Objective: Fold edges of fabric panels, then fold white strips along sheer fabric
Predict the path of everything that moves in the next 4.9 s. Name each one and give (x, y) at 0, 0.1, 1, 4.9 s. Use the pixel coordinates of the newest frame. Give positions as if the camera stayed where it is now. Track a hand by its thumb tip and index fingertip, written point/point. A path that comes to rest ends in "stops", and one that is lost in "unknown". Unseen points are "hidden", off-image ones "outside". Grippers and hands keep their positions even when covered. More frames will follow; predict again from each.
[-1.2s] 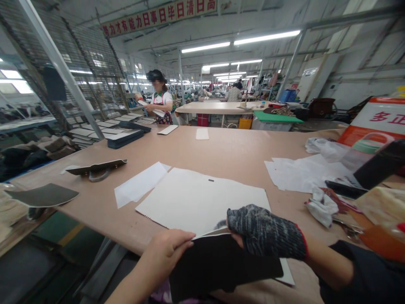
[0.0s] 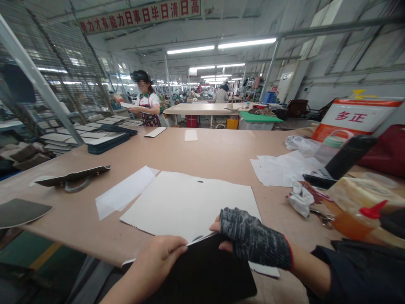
dark olive panel with white backing and handle: (74, 177) (74, 177) (74, 177) (116, 156)
left hand: (184, 247)/(187, 259) (184, 247)/(187, 259) (199, 249)/(205, 254) (100, 169)/(106, 165)
right hand: (222, 245)/(215, 231) (219, 244)/(214, 233) (214, 245)/(218, 241) unknown

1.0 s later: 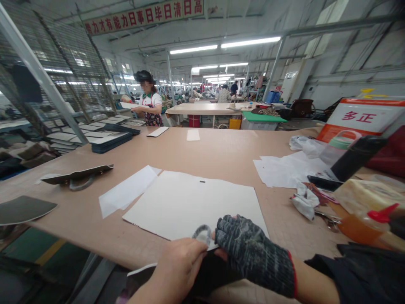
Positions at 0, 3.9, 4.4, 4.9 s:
dark olive panel with white backing and handle: (78, 175) (119, 155) (202, 216) (193, 242)
left hand: (201, 250)/(207, 254) (103, 168)/(109, 164) unknown

